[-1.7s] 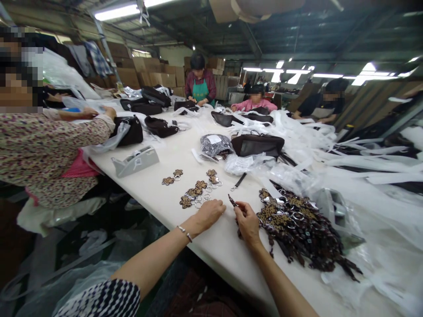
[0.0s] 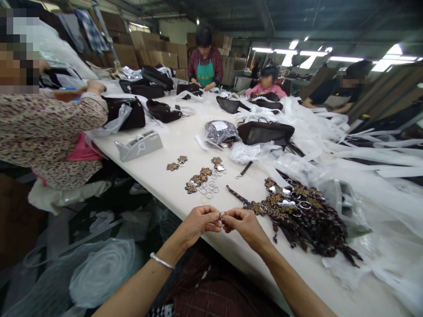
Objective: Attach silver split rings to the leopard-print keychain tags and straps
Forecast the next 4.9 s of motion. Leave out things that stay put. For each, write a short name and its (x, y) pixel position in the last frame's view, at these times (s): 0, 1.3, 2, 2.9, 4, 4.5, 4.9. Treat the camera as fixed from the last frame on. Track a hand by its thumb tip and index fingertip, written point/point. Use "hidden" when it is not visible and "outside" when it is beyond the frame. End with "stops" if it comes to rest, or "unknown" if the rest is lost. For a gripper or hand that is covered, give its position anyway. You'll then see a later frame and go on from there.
silver split ring: (222, 217) (181, 203) (221, 222) (231, 228) (233, 230) (224, 226) (211, 212)
leopard-print flower tag: (191, 188) hidden (241, 227) (242, 235) (245, 236) (228, 232) (213, 219)
left hand: (221, 213)/(219, 217) (180, 203)/(180, 209) (221, 225)/(219, 228) (229, 230)/(231, 235) (230, 233)/(232, 237) (223, 228)/(222, 231) (210, 216)/(209, 218)
right hand: (222, 215)/(223, 221) (189, 186)/(186, 185) (233, 217)/(233, 213) (236, 230)/(234, 230) (242, 234)/(235, 232) (241, 219)/(240, 218) (228, 187)/(228, 188)

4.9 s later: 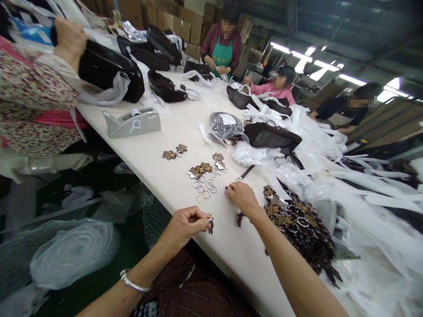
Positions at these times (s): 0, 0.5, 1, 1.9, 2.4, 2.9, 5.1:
dark braided strap: (237, 201) (225, 225) (234, 242) hidden hidden hidden hidden
silver split ring: (210, 218) (211, 216) (222, 227) hidden hidden hidden hidden
leopard-print flower tag: (211, 226) (207, 214) (221, 230) hidden hidden hidden hidden
leopard-print flower tag: (170, 155) (170, 155) (170, 155) (170, 155) (170, 155) (170, 155) (189, 158)
leopard-print flower tag: (181, 149) (181, 149) (181, 149) (181, 149) (181, 149) (181, 149) (194, 152)
left hand: (209, 222)/(207, 224) (208, 220)/(210, 222) (219, 232)/(220, 237) (230, 206)/(232, 208) (234, 148)/(238, 146) unknown
right hand: (229, 190)/(228, 191) (217, 215)/(212, 214) (227, 233)/(222, 226) (291, 211)/(286, 210) (233, 177)/(229, 173) (233, 176)/(230, 174) (232, 175)/(231, 170)

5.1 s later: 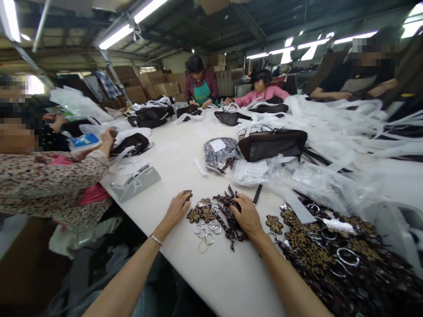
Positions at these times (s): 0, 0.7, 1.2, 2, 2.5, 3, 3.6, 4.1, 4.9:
leopard-print flower tag: (184, 201) (183, 213) stops
leopard-print flower tag: (188, 193) (192, 201) stops
silver split ring: hidden hidden hidden (217, 248) (212, 281) (215, 291) (213, 294) (201, 294) (181, 281)
left hand: (188, 202)/(190, 195) (207, 226)/(212, 223) (212, 245)/(217, 251) (214, 249)/(214, 251) (207, 282)/(208, 282) (209, 286)/(214, 287) (208, 307)/(219, 301) (196, 302)/(200, 310) (180, 284)/(183, 288)
right hand: (232, 206)/(230, 200) (236, 237)/(230, 233) (227, 260)/(221, 259) (220, 251)/(222, 241) (216, 294)/(218, 279) (221, 294)/(220, 289) (215, 294)/(217, 294) (203, 284)/(209, 296) (209, 228)/(207, 220)

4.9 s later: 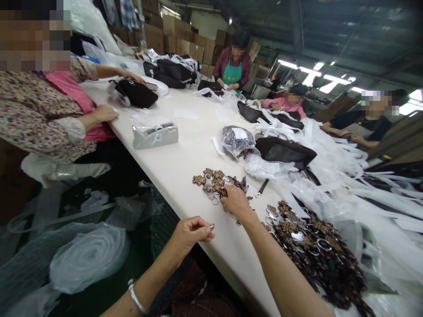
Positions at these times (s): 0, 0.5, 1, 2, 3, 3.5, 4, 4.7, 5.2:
silver split ring: (212, 226) (215, 227) (232, 240) (240, 252) (236, 254) (234, 255) (232, 255) (234, 257) (227, 245)
leopard-print flower tag: (223, 193) (236, 200) (251, 259) (255, 275) (256, 273) (257, 267) (255, 273) (252, 268) (225, 259)
left hand: (214, 227)/(211, 232) (217, 228)/(214, 232) (234, 243)/(231, 245) (236, 257)/(240, 263) (234, 258)/(237, 262) (233, 260)/(235, 264) (230, 261)/(233, 265) (230, 262)/(232, 268) (229, 247)/(227, 251)
right hand: (224, 198)/(223, 192) (232, 201)/(231, 199) (246, 244)/(243, 240) (244, 259)/(247, 262) (247, 264)/(242, 265) (239, 263)/(238, 264) (237, 258)/(239, 259) (242, 259)/(239, 266) (244, 217)/(241, 219)

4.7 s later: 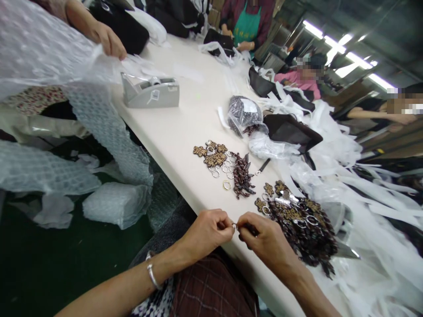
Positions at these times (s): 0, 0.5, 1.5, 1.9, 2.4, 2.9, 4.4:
silver split ring: (235, 226) (228, 216) (231, 216) (230, 207) (235, 215) (234, 216) hidden
leopard-print flower tag: (247, 235) (222, 227) (222, 225) (225, 211) (229, 208) (227, 208) (262, 204)
dark braided strap: hidden (239, 191) (249, 215) (246, 209) (250, 233) (248, 229) hidden
left hand: (230, 230)/(232, 235) (231, 217)/(227, 221) (234, 217)/(228, 219) (231, 214)/(229, 217) (231, 217)/(235, 221) (233, 219)/(237, 226) (226, 189)/(228, 194)
right hand: (242, 228)/(238, 234) (245, 192)/(241, 194) (258, 214)/(254, 212) (245, 202)/(241, 199) (242, 222)/(236, 221) (242, 222)/(235, 221) (263, 180)/(259, 172)

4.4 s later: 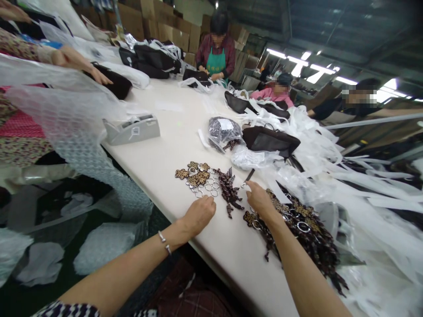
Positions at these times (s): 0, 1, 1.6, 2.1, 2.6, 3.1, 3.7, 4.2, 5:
silver split ring: hidden (216, 213) (226, 211) (217, 221) (210, 224) (193, 218) (180, 209) (183, 214) (207, 233)
leopard-print flower tag: hidden hidden hidden hidden hidden (186, 179) (191, 178) (191, 182) (232, 234)
left hand: (210, 208)/(213, 213) (220, 211)/(216, 216) (209, 210)/(216, 198) (220, 226)/(216, 226) (210, 227)/(211, 230) (191, 219)/(190, 223) (181, 210)/(182, 213) (182, 214)/(183, 218) (208, 241)/(209, 238)
right hand: (248, 192)/(243, 184) (217, 217)/(215, 211) (231, 212)/(228, 212) (218, 229)/(214, 230) (211, 224)/(211, 226) (194, 218)/(195, 219) (189, 182)/(191, 177) (189, 187)/(189, 179) (239, 226)/(233, 223)

